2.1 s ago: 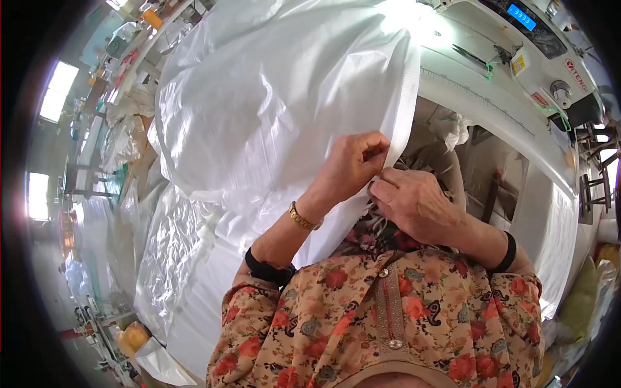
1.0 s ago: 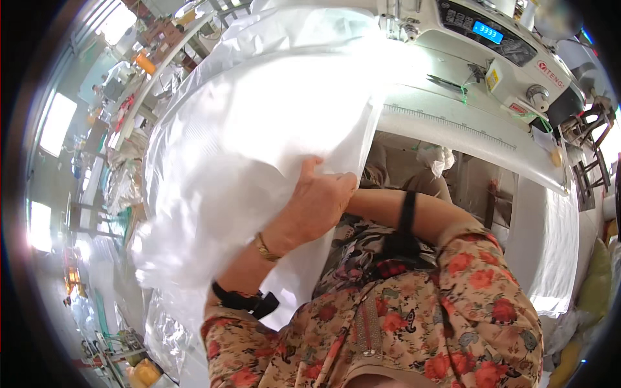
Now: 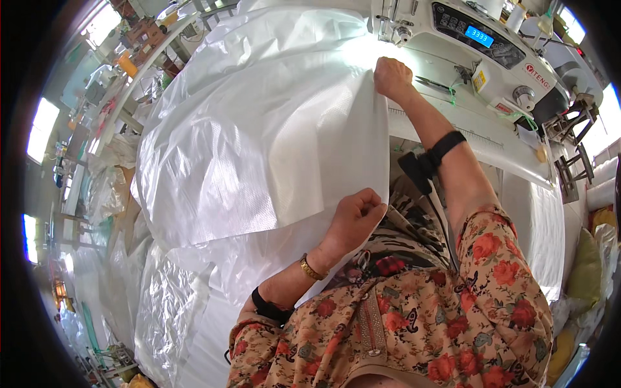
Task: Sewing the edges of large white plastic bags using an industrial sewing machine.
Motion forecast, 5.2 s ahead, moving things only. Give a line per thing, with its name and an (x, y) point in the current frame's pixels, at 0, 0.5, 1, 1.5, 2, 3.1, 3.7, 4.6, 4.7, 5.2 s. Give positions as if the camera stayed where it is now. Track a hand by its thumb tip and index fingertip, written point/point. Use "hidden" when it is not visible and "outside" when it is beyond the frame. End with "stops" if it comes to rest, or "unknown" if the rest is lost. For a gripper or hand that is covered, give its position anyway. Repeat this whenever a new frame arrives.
large white plastic bag with clear liner: (267, 150) (265, 145) (264, 148) (261, 151) (262, 147) (260, 156) (256, 153) (256, 141) stops
left hand: (384, 206)/(379, 213) (375, 182)/(369, 186) (384, 168)/(378, 172) (386, 168)/(377, 170) (379, 135)/(370, 140) (388, 129)/(388, 138) (346, 126)/(356, 98) (301, 106)/(308, 94) (304, 98)/(310, 88) (310, 72)/(312, 69)
right hand: (379, 74)/(381, 75) (383, 83)/(380, 82) (385, 86)/(389, 87) (387, 93)/(387, 92) (379, 79)/(378, 81) (386, 90)/(388, 90) (384, 109)/(392, 105) (380, 122)/(377, 125) (378, 116)/(374, 122) (377, 85)/(375, 83)

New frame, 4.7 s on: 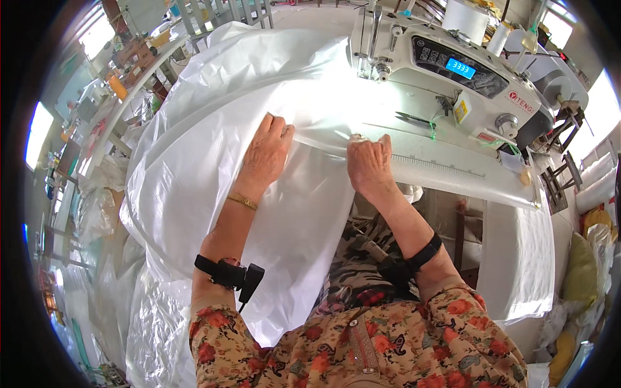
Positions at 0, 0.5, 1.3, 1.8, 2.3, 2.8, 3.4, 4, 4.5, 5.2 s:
large white plastic bag with clear liner: (241, 179) (239, 180) (237, 182) (240, 179) (238, 179) (239, 170) (242, 155) (241, 153) (240, 160) (238, 171)
left hand: (285, 138)/(291, 128) (291, 110)/(294, 107) (340, 121)/(341, 119) (341, 112)/(337, 109) (348, 106)/(343, 101) (349, 119)/(347, 121) (348, 116)/(344, 118) (349, 114)/(344, 116) (347, 127)/(342, 128) (353, 115)/(345, 116)
right hand: (358, 154)/(355, 160) (358, 121)/(356, 118) (361, 125)/(363, 118) (364, 117)/(363, 112) (365, 119)/(364, 116) (368, 104)/(366, 104) (368, 92)/(377, 86) (368, 86)/(373, 86) stops

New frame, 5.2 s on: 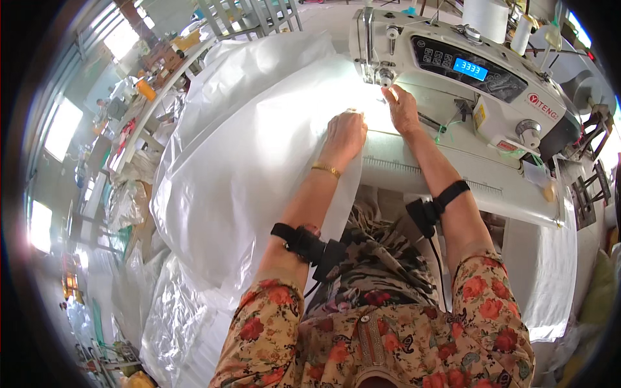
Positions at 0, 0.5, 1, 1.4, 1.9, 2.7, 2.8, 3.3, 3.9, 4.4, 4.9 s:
large white plastic bag with clear liner: (254, 175) (264, 219) (275, 253) (284, 252) (289, 254) (285, 251) (287, 236) (269, 205) (269, 188) (262, 193) (261, 186)
left hand: (366, 121)/(358, 122) (330, 295)/(326, 277) (270, 313)/(269, 312) (284, 299)/(281, 287) (298, 290)/(288, 289) (161, 326)/(161, 324) (168, 312)/(173, 308) (341, 259)/(343, 252) (302, 272)/(300, 267) (294, 276)/(290, 270) (291, 280)/(286, 273)
right hand: (381, 88)/(389, 88) (341, 244)/(324, 229) (425, 186)/(422, 182) (410, 237)/(406, 193) (359, 274)/(349, 264) (466, 185)/(456, 164) (381, 230)/(368, 202) (205, 278)/(223, 260) (345, 156)/(322, 152) (314, 159)/(306, 142) (329, 162)/(322, 151)

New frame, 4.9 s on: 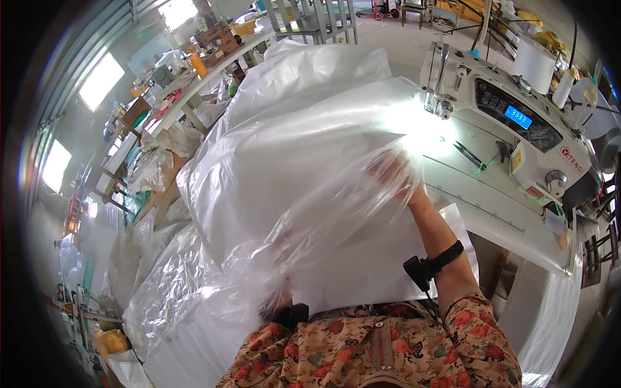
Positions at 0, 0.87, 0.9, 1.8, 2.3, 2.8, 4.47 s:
large white plastic bag with clear liner: (301, 184) (296, 155) (288, 151) (295, 143) (285, 156) (290, 185) (289, 193)
left hand: (308, 280)/(304, 273) (287, 140)/(282, 123) (285, 126)/(281, 109) (303, 130)/(299, 120) (331, 219)/(320, 201) (234, 285)/(241, 283) (285, 265)/(287, 251)
right hand: (373, 175)/(367, 164) (347, 178)/(348, 145) (342, 175)/(346, 140) (357, 222)/(350, 210) (360, 192)/(373, 178) (363, 247)/(350, 241) (341, 195)/(339, 196)

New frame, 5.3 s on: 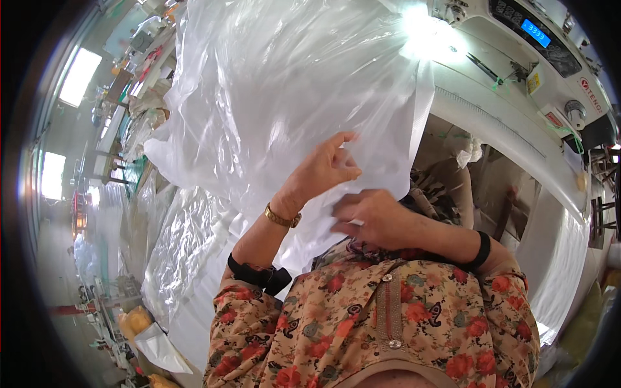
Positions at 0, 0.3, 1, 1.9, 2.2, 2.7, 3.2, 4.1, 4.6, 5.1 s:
large white plastic bag with clear liner: (296, 126) (297, 131) (299, 133) (284, 134) (287, 128) (288, 83) (290, 112) (300, 84) (304, 65) (294, 69)
left hand: (361, 171)/(359, 142) (352, 160)/(354, 165) (335, 161)/(337, 165) (372, 182)/(374, 181) (351, 168)/(348, 172) (361, 171)/(355, 171) (359, 195)/(360, 192) (372, 201)/(380, 184) (389, 142)/(396, 137) (409, 75)/(410, 74)
right hand: (339, 219)/(340, 212) (358, 161)/(355, 172) (390, 199)/(392, 185) (354, 237)/(356, 230) (376, 190)/(377, 169) (315, 124)/(317, 113) (432, 79)/(420, 70) (416, 66)/(426, 56) (418, 67)/(431, 60) (417, 67)/(425, 58)

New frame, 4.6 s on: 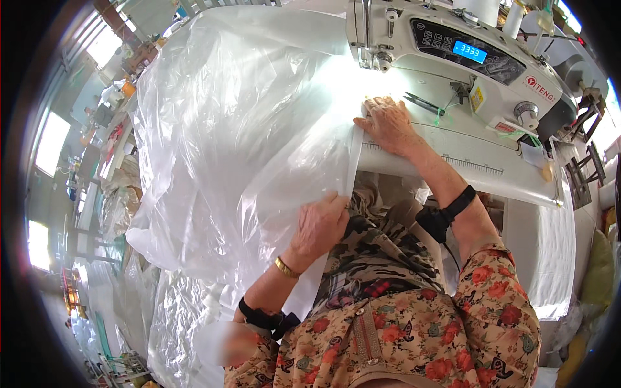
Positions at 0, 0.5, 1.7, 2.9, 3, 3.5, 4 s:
large white plastic bag with clear liner: (247, 150) (240, 155) (245, 194) (253, 197) (250, 188) (259, 166) (253, 148)
left hand: (340, 209)/(346, 202) (348, 135)/(349, 133) (320, 233)/(317, 231) (328, 263)/(327, 238) (330, 267)/(332, 240) (346, 256)/(352, 245) (339, 203)/(341, 197)
right hand: (356, 122)/(368, 108) (355, 122)/(362, 108) (347, 237)/(341, 237) (362, 129)/(365, 115) (359, 116)/(363, 101) (354, 118)/(362, 105) (352, 121)/(363, 106)

